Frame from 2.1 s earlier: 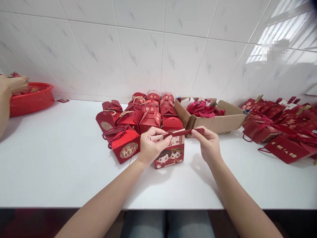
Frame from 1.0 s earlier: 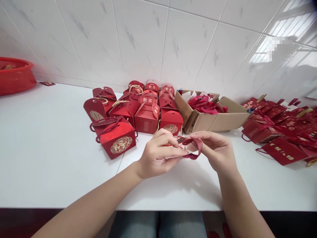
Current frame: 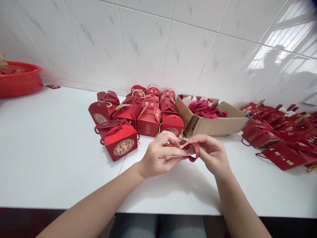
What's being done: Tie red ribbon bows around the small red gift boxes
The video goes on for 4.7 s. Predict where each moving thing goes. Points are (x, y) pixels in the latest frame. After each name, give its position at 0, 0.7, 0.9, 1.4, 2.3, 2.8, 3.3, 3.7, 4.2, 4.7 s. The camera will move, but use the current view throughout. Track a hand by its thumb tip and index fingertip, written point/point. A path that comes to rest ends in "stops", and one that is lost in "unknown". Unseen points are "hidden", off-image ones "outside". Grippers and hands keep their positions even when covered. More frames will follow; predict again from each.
red gift box with cartoon couple: (180, 149) (177, 151) (177, 152) (178, 152) (176, 153) (177, 153) (177, 153) (178, 157) (185, 148) (269, 138)
short dark red ribbon: (195, 151) (195, 155) (195, 158) (195, 162) (195, 156) (193, 157) (191, 152) (192, 153) (195, 131) hidden
left hand: (185, 156)/(189, 157) (186, 156)/(184, 151) (186, 157)/(184, 153) (186, 157)/(186, 154) (184, 154)/(184, 152) (182, 153)/(188, 145) (180, 149)/(182, 150) (182, 149)/(182, 152) (181, 148)/(174, 133) (180, 152)/(177, 138)
right hand: (192, 147)/(189, 144) (194, 153)/(187, 152) (193, 158)/(188, 157) (194, 161)/(187, 160) (182, 157)/(183, 154) (182, 159)/(184, 156) (179, 157)/(187, 155) (181, 158)/(188, 157) (193, 151)/(195, 138) (241, 152)/(263, 154)

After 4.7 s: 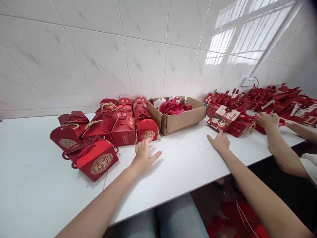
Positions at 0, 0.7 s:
left hand: (159, 152)/(154, 140) (95, 144)/(57, 131)

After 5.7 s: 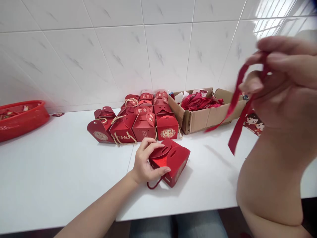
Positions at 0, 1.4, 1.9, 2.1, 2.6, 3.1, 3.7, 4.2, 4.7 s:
red gift box with red cord handles: (169, 162) (160, 173) (166, 167) (164, 166) (169, 161) (170, 162) (169, 166) stops
long red ribbon: (245, 96) (177, 161) (178, 164) (175, 156) (203, 163) (201, 167) (200, 172) (193, 172) (185, 155)
left hand: (170, 172)/(164, 147) (172, 145)/(154, 150) (167, 148)/(154, 150) (168, 165)/(167, 140) (176, 160)/(174, 140) (172, 152)/(174, 147) (169, 148)/(170, 150) (165, 144)/(166, 148) (169, 151)/(168, 137)
right hand: (269, 65)/(267, 43) (163, 144)/(171, 144) (159, 148)/(164, 151) (160, 137)/(165, 138) (186, 137)/(192, 132) (178, 148)/(182, 142) (175, 151)/(171, 143) (172, 148)/(166, 141) (181, 130)/(181, 134)

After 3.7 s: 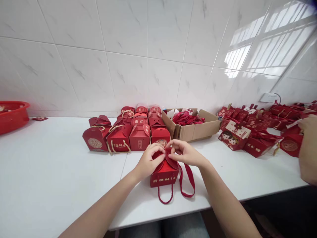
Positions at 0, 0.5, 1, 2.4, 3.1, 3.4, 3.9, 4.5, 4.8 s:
long red ribbon: (189, 173) (183, 173) (178, 159) (174, 164) (174, 164) (174, 164) (174, 164) (174, 167) (173, 167)
left hand: (164, 154)/(165, 156) (162, 150)/(162, 154) (166, 155)/(164, 144) (159, 166)/(153, 150) (159, 166)/(153, 151) (159, 166)/(153, 152) (159, 167)/(153, 152) (158, 163)/(156, 151) (154, 144)/(149, 151)
right hand: (170, 156)/(166, 150) (168, 154)/(163, 148) (176, 138)/(175, 142) (167, 153)/(162, 154) (167, 153)/(162, 155) (166, 153)/(162, 154) (166, 153)/(161, 155) (164, 156)/(158, 158) (164, 156)/(158, 157)

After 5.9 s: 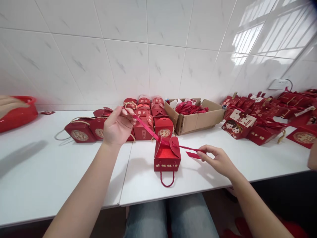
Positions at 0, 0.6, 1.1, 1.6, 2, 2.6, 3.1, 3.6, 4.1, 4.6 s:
long red ribbon: (167, 142) (169, 140) (170, 141) (171, 141) (170, 141) (169, 142) (168, 142) (168, 142) (170, 108) (171, 108)
left hand: (120, 105)/(124, 115) (110, 88)/(112, 97) (117, 93)/(120, 90) (140, 101)/(139, 97) (152, 88)/(148, 89) (159, 79)/(153, 83) (163, 77)/(158, 82) (164, 76)/(158, 80) (183, 77)/(176, 82) (187, 77)/(179, 83)
right hand: (198, 153)/(199, 157) (202, 136)/(196, 136) (197, 121)/(197, 114) (196, 100)/(195, 104) (192, 90)/(188, 96) (189, 89)/(186, 93) (186, 87)/(182, 92) (186, 89)/(181, 93) (173, 91)/(167, 91) (176, 88)/(167, 92)

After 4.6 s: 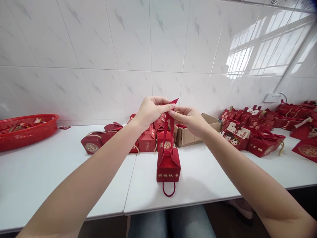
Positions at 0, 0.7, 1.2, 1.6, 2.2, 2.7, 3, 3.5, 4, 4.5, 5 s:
long red ribbon: (168, 126) (174, 131) (171, 132) (168, 132) (171, 133) (168, 142) (169, 152) (170, 157) (173, 156) (169, 156) (170, 156)
left hand: (178, 105)/(174, 107) (172, 124)/(172, 127) (172, 117)/(174, 118) (173, 118)/(174, 119) (172, 119)/(176, 123) (145, 129)/(146, 133) (133, 139)/(136, 144) (130, 150)/(130, 150) (158, 150)/(159, 149) (167, 158)/(167, 155) (167, 153)/(163, 148)
right hand: (171, 112)/(165, 113) (174, 121)/(172, 124) (176, 124)/(169, 126) (176, 125)/(170, 127) (181, 130)/(172, 129) (196, 146)/(191, 148) (208, 157)/(205, 161) (213, 164)/(212, 170) (190, 152)/(189, 140) (171, 161)/(170, 146) (174, 156)/(175, 144)

